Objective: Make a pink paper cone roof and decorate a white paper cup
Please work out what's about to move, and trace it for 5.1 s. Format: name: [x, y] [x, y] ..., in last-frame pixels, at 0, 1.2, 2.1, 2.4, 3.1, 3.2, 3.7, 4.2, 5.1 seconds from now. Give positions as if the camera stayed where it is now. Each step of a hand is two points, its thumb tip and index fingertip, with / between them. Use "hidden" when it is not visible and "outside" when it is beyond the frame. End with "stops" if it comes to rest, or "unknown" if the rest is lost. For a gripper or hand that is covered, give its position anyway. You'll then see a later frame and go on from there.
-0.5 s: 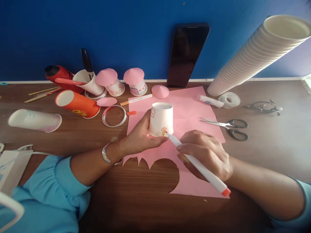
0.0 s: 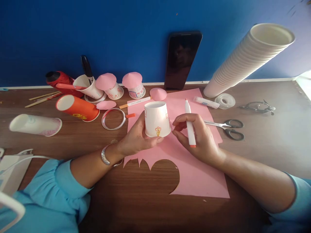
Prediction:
white paper cup with red drawings: [157, 119] [163, 122] [159, 120] stops
white marker with orange-red end: [190, 124] [183, 135] [191, 157] stops
right hand: [176, 131]/[177, 124] [179, 137]/[170, 136] [178, 149]/[177, 150] [178, 149]/[176, 149] stops

